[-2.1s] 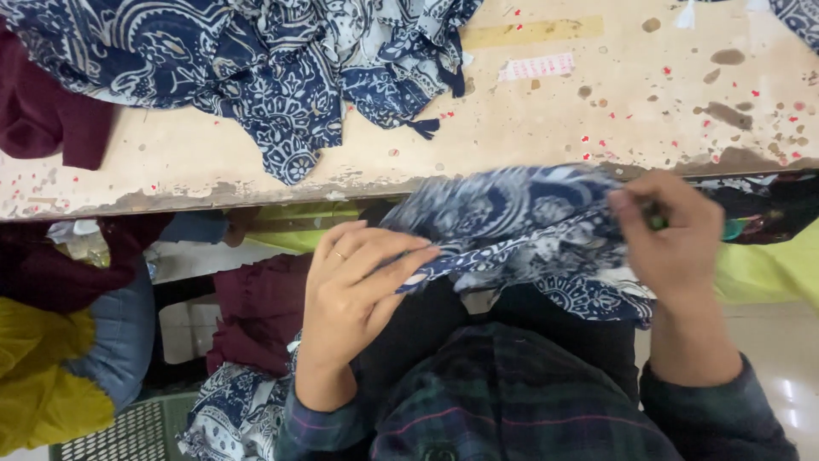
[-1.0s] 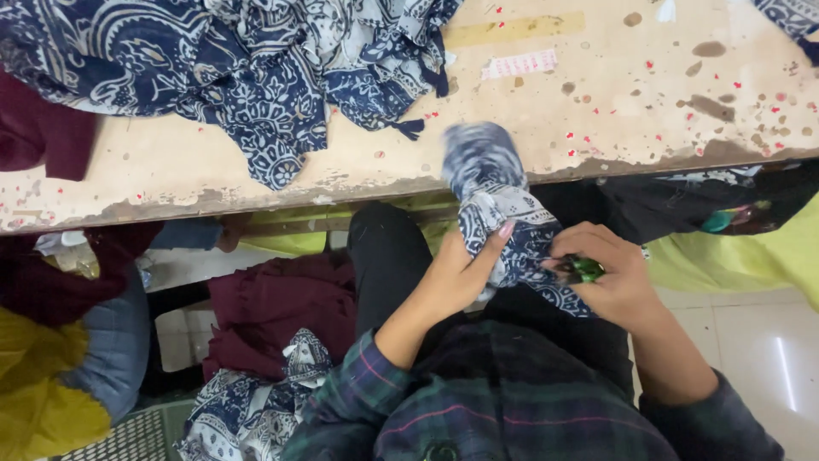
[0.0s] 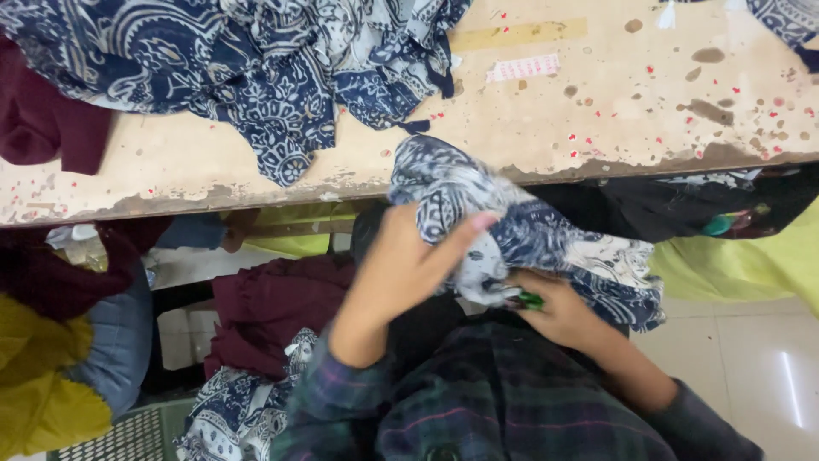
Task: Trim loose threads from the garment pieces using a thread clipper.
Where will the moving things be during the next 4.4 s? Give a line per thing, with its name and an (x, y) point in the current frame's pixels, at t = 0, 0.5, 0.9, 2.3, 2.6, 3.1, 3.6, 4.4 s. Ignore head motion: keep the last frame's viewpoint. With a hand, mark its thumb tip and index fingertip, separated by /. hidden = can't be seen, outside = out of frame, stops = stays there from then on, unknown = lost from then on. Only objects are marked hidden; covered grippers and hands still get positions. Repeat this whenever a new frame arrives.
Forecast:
navy and white patterned garment: (499, 230) (366, 244) hidden (411, 292) (471, 278) (486, 279) (514, 285) (502, 292)
green thread clipper: (525, 300) (777, 274) hidden (573, 281) (552, 262) (585, 245) (587, 259) (591, 284)
left hand: (478, 209)/(468, 221) (83, 139)/(112, 149) unknown
right hand: (509, 301)/(507, 287) (726, 288)/(701, 257) unknown

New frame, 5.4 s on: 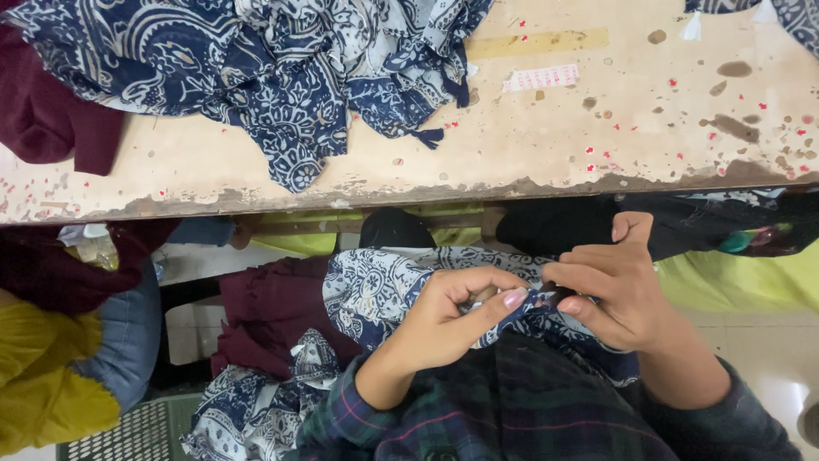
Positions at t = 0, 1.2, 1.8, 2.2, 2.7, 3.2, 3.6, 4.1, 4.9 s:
navy and white patterned garment: (499, 305) (500, 303) (516, 290) (510, 290) (490, 293) stops
green thread clipper: (558, 295) (596, 292) (698, 240) (620, 235) (567, 282) (558, 290) (586, 313) (610, 281) (584, 292)
left hand: (520, 292)/(535, 294) (519, 282)/(536, 285) (479, 275)/(463, 277) (509, 294)/(471, 279) (518, 303)/(482, 295) (520, 308)/(487, 298) (524, 309)/(498, 299) (525, 309)/(483, 302) (528, 307)/(494, 300)
right hand: (563, 305)/(533, 273) (551, 291)/(548, 264) (648, 232)/(640, 230) (594, 248)/(614, 190) (538, 290)/(538, 280) (547, 297)/(540, 274) (530, 289)/(528, 290) (600, 318)/(590, 250) (560, 285)/(547, 297)

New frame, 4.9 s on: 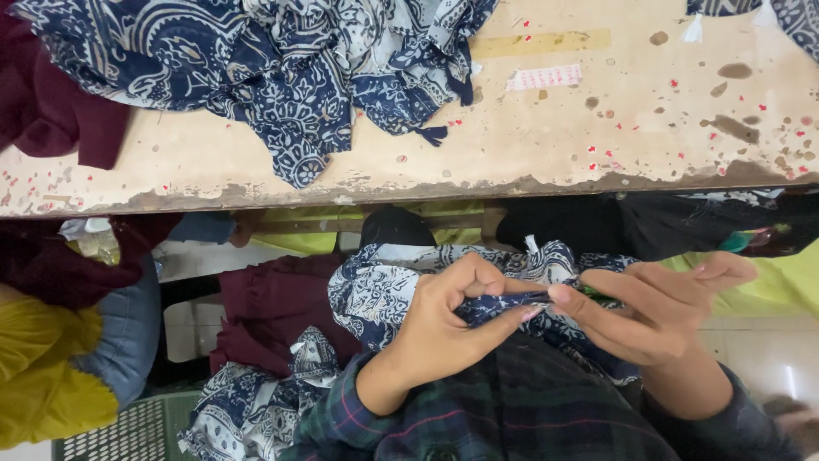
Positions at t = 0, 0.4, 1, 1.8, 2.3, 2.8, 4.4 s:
navy and white patterned garment: (493, 297) (492, 298) (491, 298) (514, 294) (525, 292) (533, 289) (521, 295)
green thread clipper: (586, 295) (581, 300) (574, 299) (679, 270) (763, 244) hidden hidden
left hand: (531, 308)/(496, 301) (531, 311)/(495, 306) (533, 314)/(505, 306) (494, 322)/(444, 315) (473, 310)/(435, 306) (429, 303)/(386, 306) (393, 283)/(414, 285)
right hand: (562, 287)/(549, 299) (556, 290)/(544, 305) (547, 288)/(536, 303) (637, 264)/(635, 274) (715, 237)/(711, 238) outside/(816, 244) unknown

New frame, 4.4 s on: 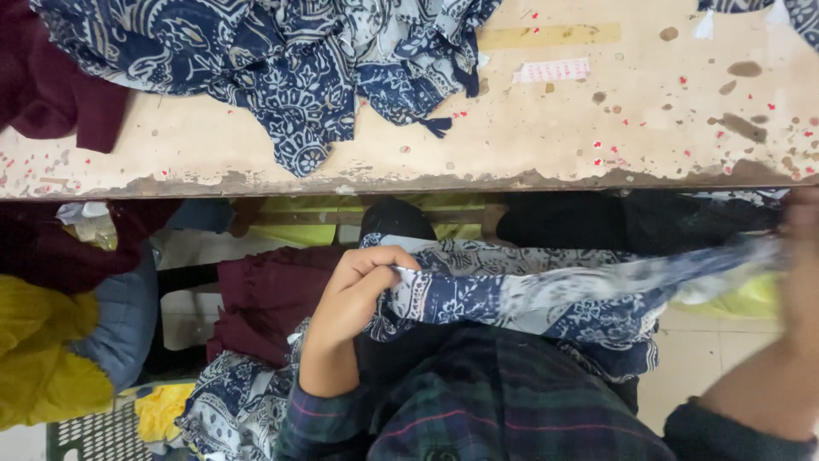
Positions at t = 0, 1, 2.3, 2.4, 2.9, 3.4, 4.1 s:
navy and white patterned garment: (525, 292) (507, 285) (491, 288) (497, 284) (496, 286) (511, 288) (522, 284)
green thread clipper: hidden (591, 292) (580, 271) (579, 269) (621, 271) (647, 285) (771, 246)
left hand: (396, 277)/(417, 279) (498, 298)/(455, 289) (513, 307)/(471, 292) (508, 296)/(473, 292) (249, 223)/(252, 222) (520, 287)/(507, 270) (507, 300)/(468, 312)

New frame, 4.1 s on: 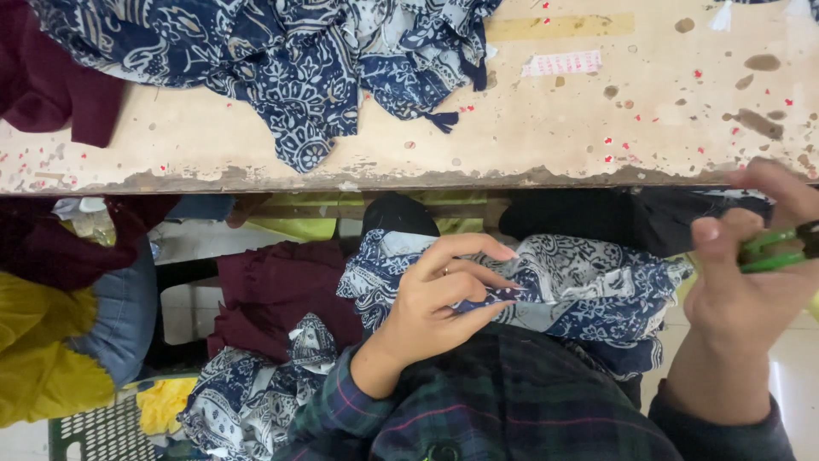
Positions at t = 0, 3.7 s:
navy and white patterned garment: (525, 284) (542, 271)
left hand: (509, 300)/(470, 312) (540, 295)/(491, 287)
right hand: (694, 222)/(727, 201) outside/(812, 224)

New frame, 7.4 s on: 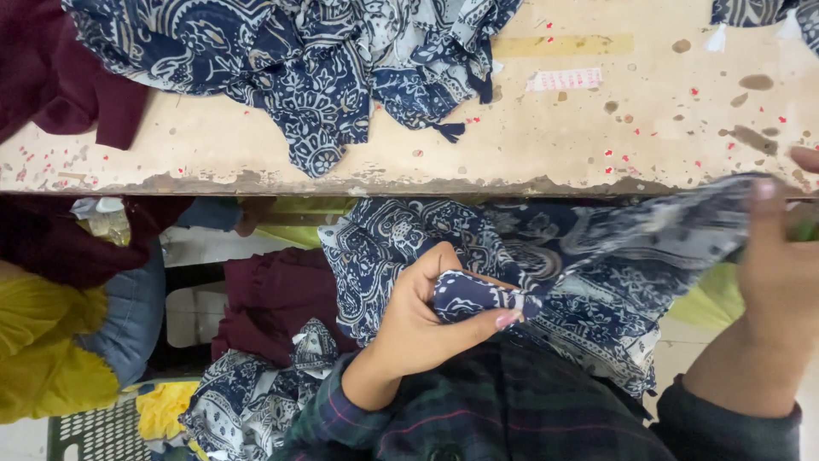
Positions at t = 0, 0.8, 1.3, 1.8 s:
navy and white patterned garment: (518, 269) (494, 282) stops
green thread clipper: hidden (607, 302) (593, 301) (583, 279)
left hand: (510, 316)/(460, 298) (527, 321)/(490, 306) (528, 316)/(490, 304) (518, 304)/(482, 290)

